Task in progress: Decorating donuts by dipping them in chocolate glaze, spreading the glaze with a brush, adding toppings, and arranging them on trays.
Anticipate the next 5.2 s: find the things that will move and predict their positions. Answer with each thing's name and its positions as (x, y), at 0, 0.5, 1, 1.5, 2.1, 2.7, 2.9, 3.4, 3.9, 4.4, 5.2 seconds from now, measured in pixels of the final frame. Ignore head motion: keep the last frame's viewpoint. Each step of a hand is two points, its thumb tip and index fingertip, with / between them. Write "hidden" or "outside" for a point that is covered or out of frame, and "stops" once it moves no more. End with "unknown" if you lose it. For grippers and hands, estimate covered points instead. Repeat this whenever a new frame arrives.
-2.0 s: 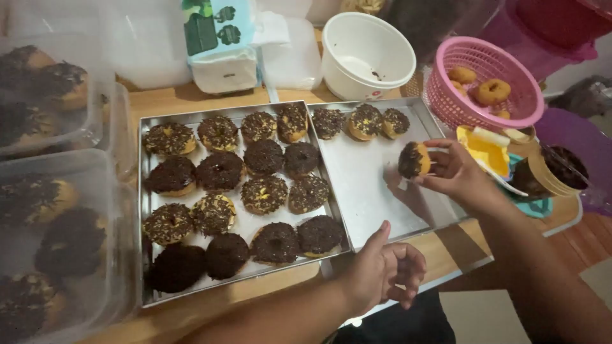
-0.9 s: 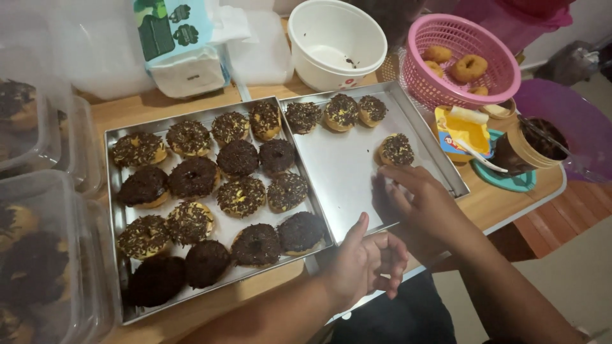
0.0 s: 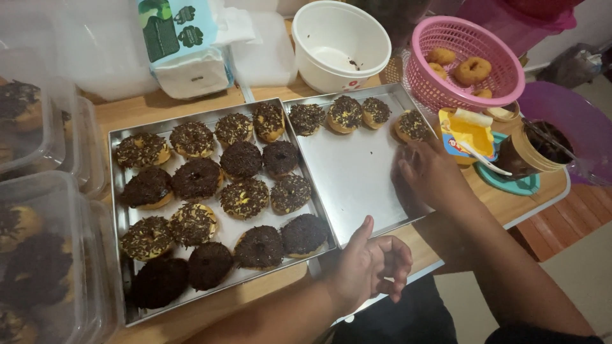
chocolate donut with sprinkles: (411, 127) (398, 104) stops
golden ring donut: (472, 71) (472, 71) (470, 65) (468, 67) (503, 74) (440, 250) (426, 254) (442, 231) (439, 237) (408, 246) (402, 248)
metal spreading knife: (555, 146) (555, 146) (555, 146) (555, 146) (555, 146) (555, 146) (555, 146) (555, 146) (555, 146) (555, 146) (573, 149)
left hand: (369, 217)/(406, 263) (368, 216)/(404, 262) (366, 218)/(403, 264) (366, 218)/(402, 265) (383, 227)/(408, 269) (441, 305)/(407, 234) (439, 289)/(415, 230) (426, 269)/(419, 236) (430, 270)/(415, 222) (409, 261)/(403, 226) (399, 250)/(404, 231)
right hand: (403, 161)/(406, 144) (401, 141)/(401, 123) (457, 86)/(452, 80) (462, 87)/(447, 77) (509, 75)/(512, 66) (454, 275)/(469, 268) (435, 272)/(446, 271) (468, 242)/(454, 239) (443, 258)/(459, 235) (428, 292)/(463, 248) (591, 169)/(578, 153)

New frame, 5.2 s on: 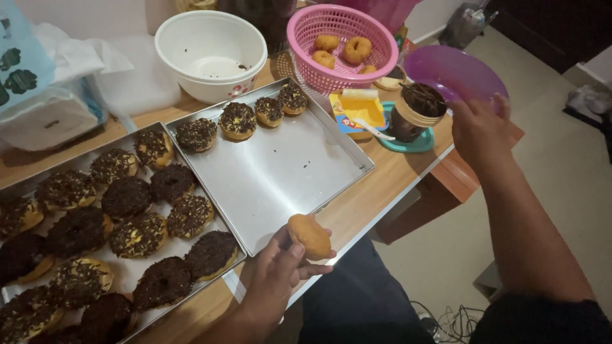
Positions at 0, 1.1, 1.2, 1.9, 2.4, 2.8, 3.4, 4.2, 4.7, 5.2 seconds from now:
golden ring donut: (310, 237) (312, 237) (311, 236) (336, 230) (340, 225) (304, 247) (312, 259) (306, 267) (301, 251) (303, 249)
metal spreading knife: (447, 102) (450, 112) (449, 111) (450, 101) (403, 182) (345, 224) (338, 234) (337, 237) (352, 222) (337, 230)
left hand: (300, 242)/(311, 220) (304, 243)/(312, 222) (303, 243)/(311, 222) (336, 248)/(330, 205) (333, 242)/(333, 199) (289, 263)/(304, 226) (293, 268)/(318, 237) (281, 269)/(318, 263) (287, 265)/(303, 233) (286, 262)/(303, 231)
right hand: (463, 117)/(450, 105) (474, 106)/(458, 109) (474, 109)/(460, 113) (481, 116)/(465, 118) (440, 176)/(429, 182) (386, 216)/(373, 211) (384, 219)/(369, 216) (380, 218)/(373, 225) (390, 217)/(383, 219) (369, 224)/(369, 226)

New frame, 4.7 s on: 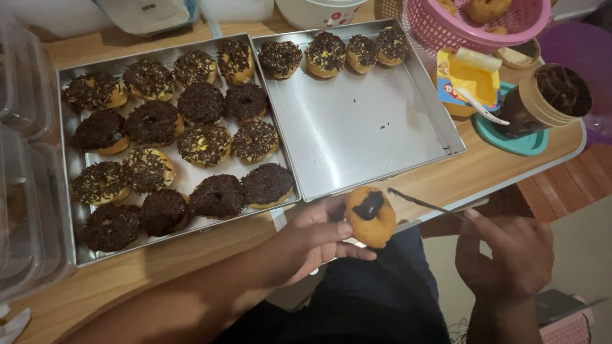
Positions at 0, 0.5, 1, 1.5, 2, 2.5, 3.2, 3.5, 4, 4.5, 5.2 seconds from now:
golden ring donut: (370, 217) (373, 216) (369, 215) (367, 216) (365, 222) (366, 213) (362, 202) (363, 204) (366, 205) (374, 215) (375, 219)
metal spreading knife: (428, 205) (410, 209) (422, 233) (425, 218) (420, 218) (422, 203) (411, 213) (414, 219) (427, 230) (421, 212) (420, 225)
left hand: (353, 227)/(374, 199) (355, 224)/(375, 197) (351, 219)/(379, 206) (343, 217)/(380, 209) (339, 220)/(380, 222) (350, 223)/(370, 196) (360, 228)/(355, 182) (360, 232)/(355, 186) (348, 218)/(363, 188) (355, 224)/(369, 198) (358, 221)/(379, 210)
right hand: (476, 215)/(468, 215) (448, 214)/(451, 217) (476, 220)/(467, 226) (480, 212)/(472, 218) (469, 213)/(464, 217) (469, 213)/(458, 213) (451, 229)/(446, 222) (452, 233)/(448, 231) (471, 232)/(466, 237) (465, 221)/(460, 225) (458, 217)/(452, 218)

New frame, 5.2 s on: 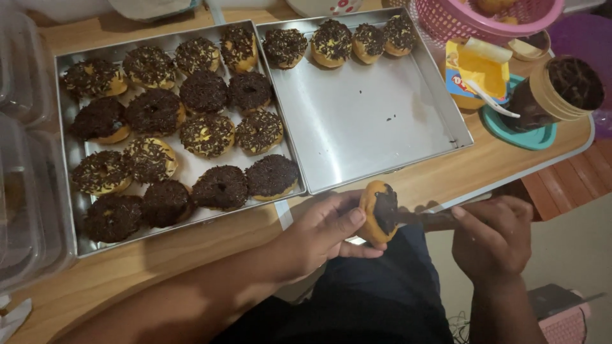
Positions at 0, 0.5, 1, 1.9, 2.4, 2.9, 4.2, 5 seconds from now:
golden ring donut: (379, 212) (381, 218) (379, 219) (377, 222) (381, 231) (386, 227) (376, 220) (364, 209)
metal spreading knife: (424, 219) (423, 222) (421, 226) (430, 212) (428, 212) (432, 222) (433, 210) outside
left hand: (362, 214)/(382, 203) (364, 212)/(385, 220) (357, 204)/(381, 212) (357, 208)/(388, 220) (362, 217)/(390, 226) (373, 233)/(387, 204) (357, 204)/(389, 209) (338, 197)/(378, 195)
right hand: (462, 211)/(456, 212) (469, 205)/(458, 208) (448, 206)/(456, 216) (473, 201)/(464, 204) (466, 202)/(460, 201) (479, 212)/(472, 214) (484, 197)/(479, 205) outside

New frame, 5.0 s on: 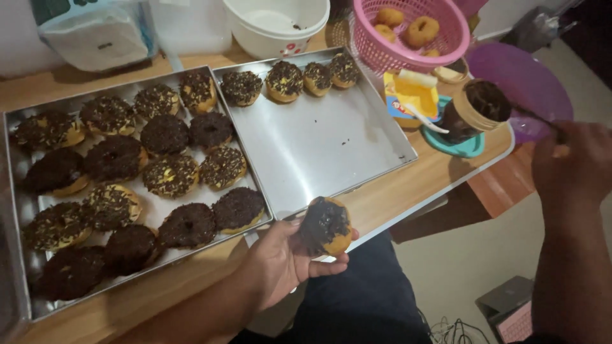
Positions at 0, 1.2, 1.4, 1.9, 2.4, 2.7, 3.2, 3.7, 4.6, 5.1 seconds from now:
metal spreading knife: (535, 118) (521, 122) (525, 105) (517, 119) (514, 122) (519, 110) (515, 115) (514, 126) (501, 139) (391, 216)
left hand: (301, 219)/(339, 213) (301, 222)/(339, 217) (301, 222)/(339, 217) (301, 221)/(338, 214) (299, 221)/(338, 214) (299, 221)/(336, 215) (299, 222)/(335, 214) (299, 222)/(335, 215) (299, 221)/(332, 201) (302, 220)/(335, 206)
right hand: (556, 132)/(554, 126) (539, 136)/(528, 137) (541, 142)/(527, 143) (535, 143)/(524, 149) (531, 142)/(515, 155) (538, 137)/(525, 157) (533, 141)/(518, 153) (519, 142)/(512, 159) (507, 169)/(493, 195) (418, 231)/(403, 219)

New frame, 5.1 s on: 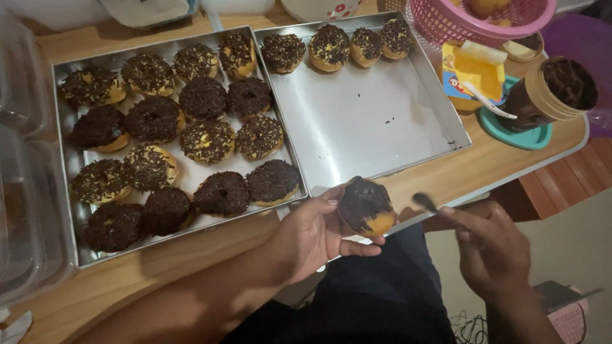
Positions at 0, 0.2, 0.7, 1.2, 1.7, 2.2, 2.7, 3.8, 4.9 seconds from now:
metal spreading knife: (433, 207) (419, 230) (409, 230) (429, 220) (412, 230) (448, 212) (421, 217) (417, 205) (399, 218)
left hand: (338, 203)/(374, 191) (341, 205)/(377, 192) (341, 207)/(378, 194) (344, 208)/(380, 197) (343, 207)/(387, 199) (343, 210)/(383, 195) (342, 207)/(370, 185) (361, 229)/(349, 185) (360, 229)/(345, 191)
right hand: (462, 227)/(447, 212) (456, 238)/(438, 217) (444, 227)/(438, 211) (463, 221)/(462, 213) (455, 210)/(451, 213) (483, 201)/(478, 202) (483, 211)/(452, 204) (459, 216)/(451, 201) (437, 226)/(434, 212)

